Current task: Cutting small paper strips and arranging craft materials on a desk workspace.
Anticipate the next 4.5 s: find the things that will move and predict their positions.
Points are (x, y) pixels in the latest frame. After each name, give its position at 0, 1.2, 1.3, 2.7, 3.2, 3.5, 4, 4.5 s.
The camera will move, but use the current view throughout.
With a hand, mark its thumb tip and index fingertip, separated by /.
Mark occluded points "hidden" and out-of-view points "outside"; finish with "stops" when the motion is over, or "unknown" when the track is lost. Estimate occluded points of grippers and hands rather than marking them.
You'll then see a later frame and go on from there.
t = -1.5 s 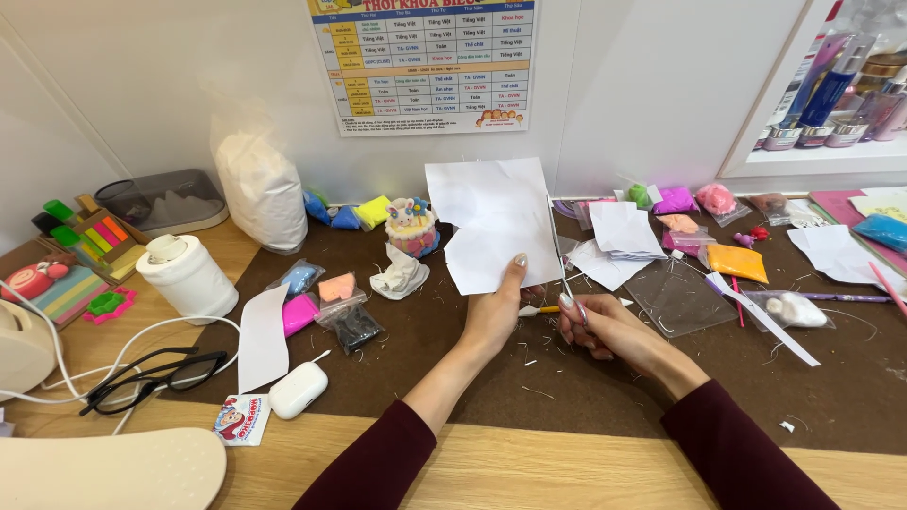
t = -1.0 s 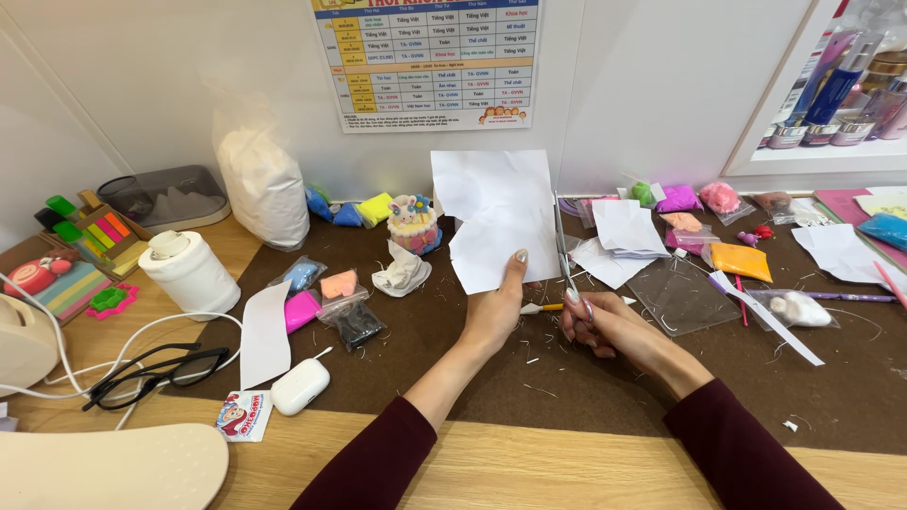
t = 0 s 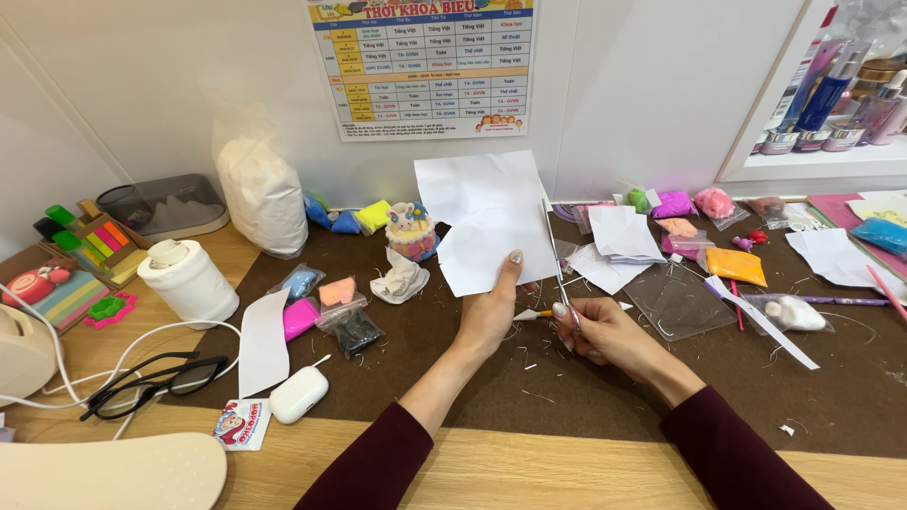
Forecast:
notched white paper sheet: (488, 221) (525, 257) (524, 257) (523, 256) (476, 207) (475, 208) (473, 207) (490, 219)
pink-handled scissors: (560, 280) (581, 268) (580, 265) (592, 256) (546, 282) (545, 283) (544, 284) (554, 277)
left hand: (516, 253)/(530, 265) (540, 290)/(552, 311) (539, 290)/(552, 312) (537, 292)/(554, 305) (500, 218)/(514, 248) (495, 230)/(518, 255) (488, 230)/(512, 249) (516, 231)/(518, 255)
right hand: (551, 303)/(563, 338) (568, 283)/(570, 319) (569, 285)/(572, 318) (581, 274)/(581, 313) (546, 308)/(547, 348) (544, 309)/(546, 352) (541, 317)/(547, 353) (546, 304)/(546, 344)

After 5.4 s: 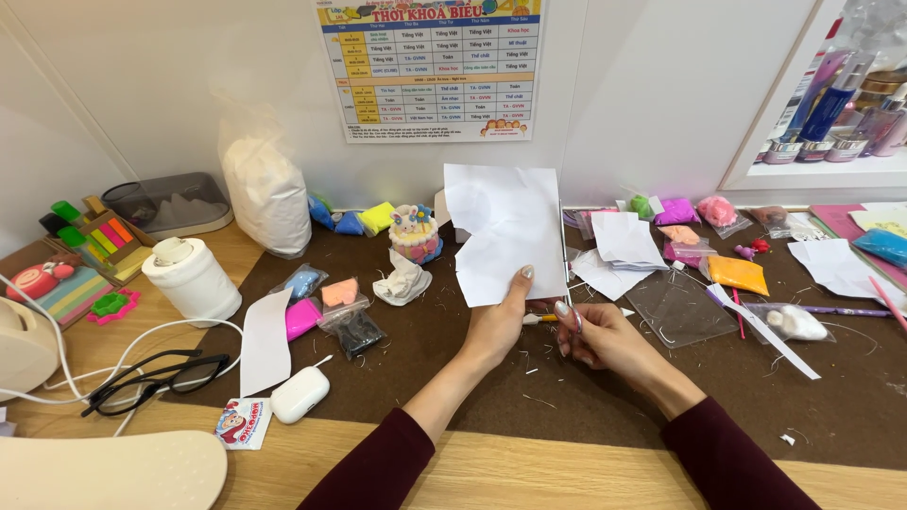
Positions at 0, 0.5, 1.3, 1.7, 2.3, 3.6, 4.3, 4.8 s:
notched white paper sheet: (510, 234) (517, 247) (535, 261) (520, 254) (538, 269) (471, 213) (471, 215) (492, 227)
pink-handled scissors: (567, 279) (574, 280) (590, 264) (584, 265) (593, 263) (548, 287) (550, 294) (557, 288)
left hand: (527, 259)/(516, 266) (535, 280)/(526, 280) (544, 302)/(535, 300) (537, 282)/(534, 292) (547, 312)/(562, 339) (501, 235)/(536, 260) (501, 242)/(536, 268) (512, 249)/(535, 276)
right hand: (556, 303)/(559, 340) (561, 300)/(563, 336) (583, 284)/(580, 321) (577, 282)/(573, 326) (578, 283)/(582, 322) (547, 321)/(552, 357) (542, 321)/(555, 362) (549, 316)/(551, 351)

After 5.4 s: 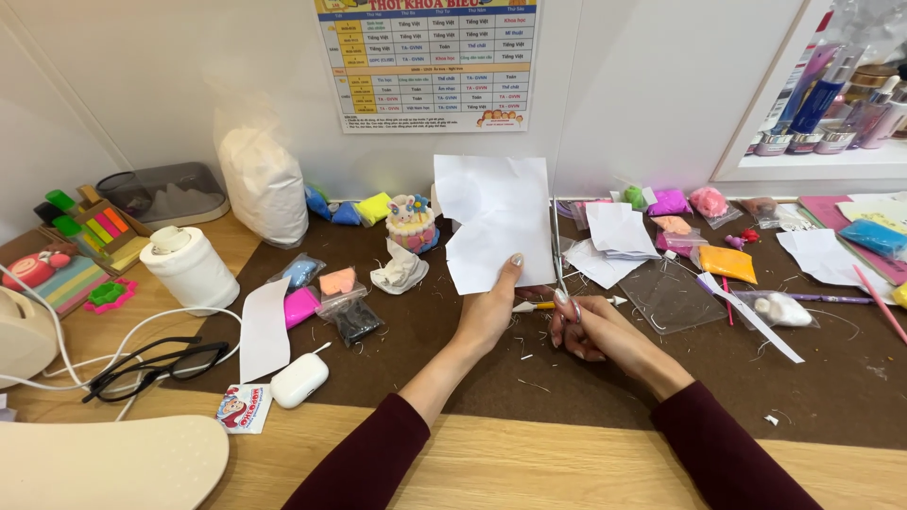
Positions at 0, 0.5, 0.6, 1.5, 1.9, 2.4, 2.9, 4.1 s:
notched white paper sheet: (497, 222) (499, 219) (497, 218) (508, 237) (519, 243) (535, 248) (499, 231) (499, 212)
pink-handled scissors: (558, 272) (558, 273) (558, 275) (563, 269) (573, 263) (587, 255) (567, 267) (595, 252)
left hand: (535, 233)/(544, 265) (518, 249)/(549, 277) (517, 250)/(548, 279) (524, 272)/(531, 300) (534, 280)/(540, 309) (543, 294)/(546, 331) (518, 266)/(533, 299) (515, 254)/(521, 276)
right hand: (552, 293)/(554, 334) (550, 301)/(554, 334) (546, 299)/(553, 336) (551, 294)/(556, 330) (559, 283)/(559, 321) (577, 266)/(576, 306) (566, 278)/(558, 328) (587, 262)/(585, 302)

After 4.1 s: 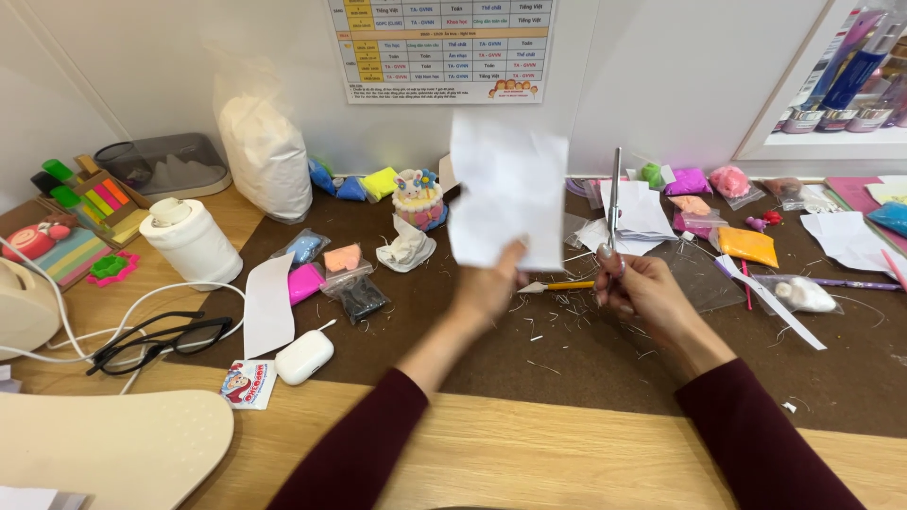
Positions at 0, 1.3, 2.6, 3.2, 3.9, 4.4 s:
notched white paper sheet: (509, 191) (422, 278) stops
pink-handled scissors: (611, 234) (644, 368) stops
yellow sculpting tool with white tips: (571, 286) (571, 286) (629, 265) (628, 281) (613, 284) (638, 300)
thin white paper strip: hidden (569, 267) (564, 269) (565, 260) (563, 263) (548, 231)
left hand: (526, 234)/(531, 257) (546, 260)/(556, 262) (564, 277)/(561, 256) (555, 264)/(562, 264) (550, 265)/(559, 274) (536, 242)/(547, 245)
right hand: (601, 245)/(597, 285) (706, 340)/(709, 339) (595, 270)/(576, 258) (598, 270)/(579, 252) (589, 275)/(580, 249) (606, 265)/(590, 237)

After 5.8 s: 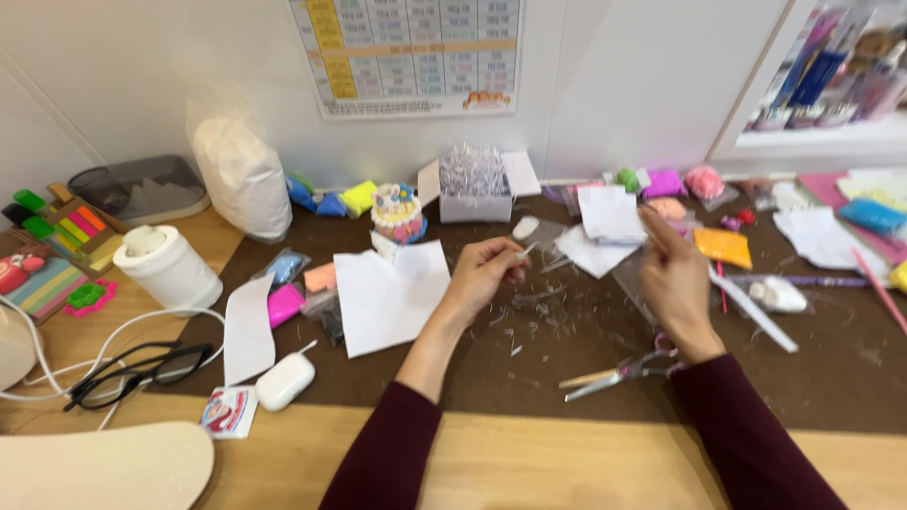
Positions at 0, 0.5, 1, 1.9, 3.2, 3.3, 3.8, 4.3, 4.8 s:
yellow sculpting tool with white tips: hidden hidden hidden (612, 294) (586, 303) (585, 303) hidden hidden hidden
thin white paper strip: hidden hidden (560, 264) (537, 252) (540, 264) (541, 267) hidden hidden hidden
left hand: (523, 256)/(530, 262) (461, 146)/(447, 122) (554, 276)/(547, 267) (522, 283)/(519, 256) (535, 264)/(548, 265) (539, 271)/(550, 274) (477, 156)/(484, 158) (471, 201)/(475, 182) (733, 329)/(736, 312)
right hand: (646, 245)/(635, 205) (641, 252)/(626, 211) (629, 257)/(611, 221) (592, 260)/(571, 236) (566, 288)/(549, 250) (568, 286)/(546, 254) (622, 251)/(613, 211) (617, 257)/(602, 220) (756, 303)/(742, 259)

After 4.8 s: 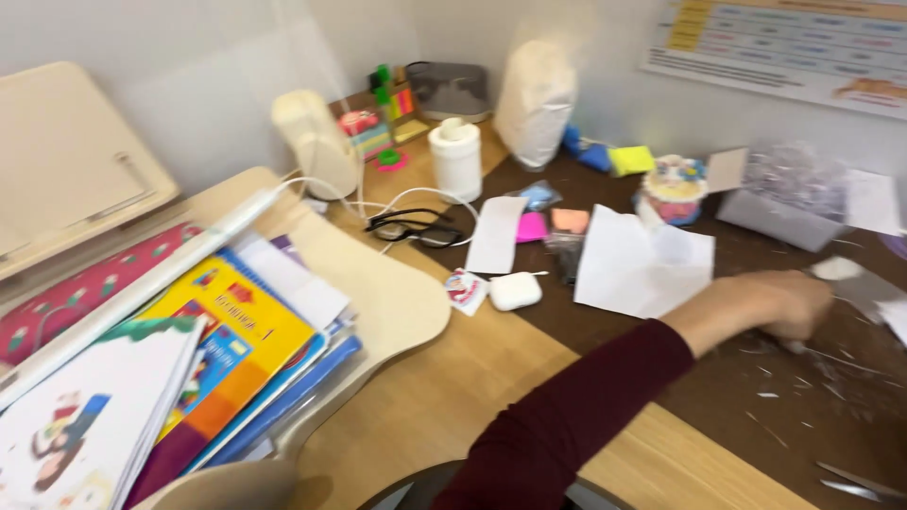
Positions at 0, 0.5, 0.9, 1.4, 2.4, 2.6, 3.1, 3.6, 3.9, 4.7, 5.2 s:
yellow sculpting tool with white tips: hidden (810, 369) (682, 334) (667, 330) (671, 286) (670, 290) (666, 299) (662, 308) (656, 311) hidden hidden
thin white paper strip: hidden (747, 283) (637, 271) (621, 265) (618, 260) (606, 270) (647, 280) (629, 265) (622, 269) (606, 264) hidden
left hand: (792, 348)/(795, 331) (739, 280)/(747, 283) (633, 273)/(635, 272) (620, 274)/(625, 276) (606, 266)/(606, 275) (581, 268)/(583, 274) (648, 276)/(634, 277) (626, 273)/(629, 279) (615, 272)/(618, 280) (596, 247)/(600, 253) (553, 159)/(558, 125)
right hand: (823, 322)/(811, 276) (799, 341)/(775, 297) (666, 300)/(646, 264) (645, 293)/(629, 260) (666, 280)/(654, 248) (655, 289)/(639, 261) (659, 302)/(634, 278) (649, 285)/(629, 261) (645, 290)/(624, 264) (736, 268)/(726, 220) (684, 288)/(656, 249)

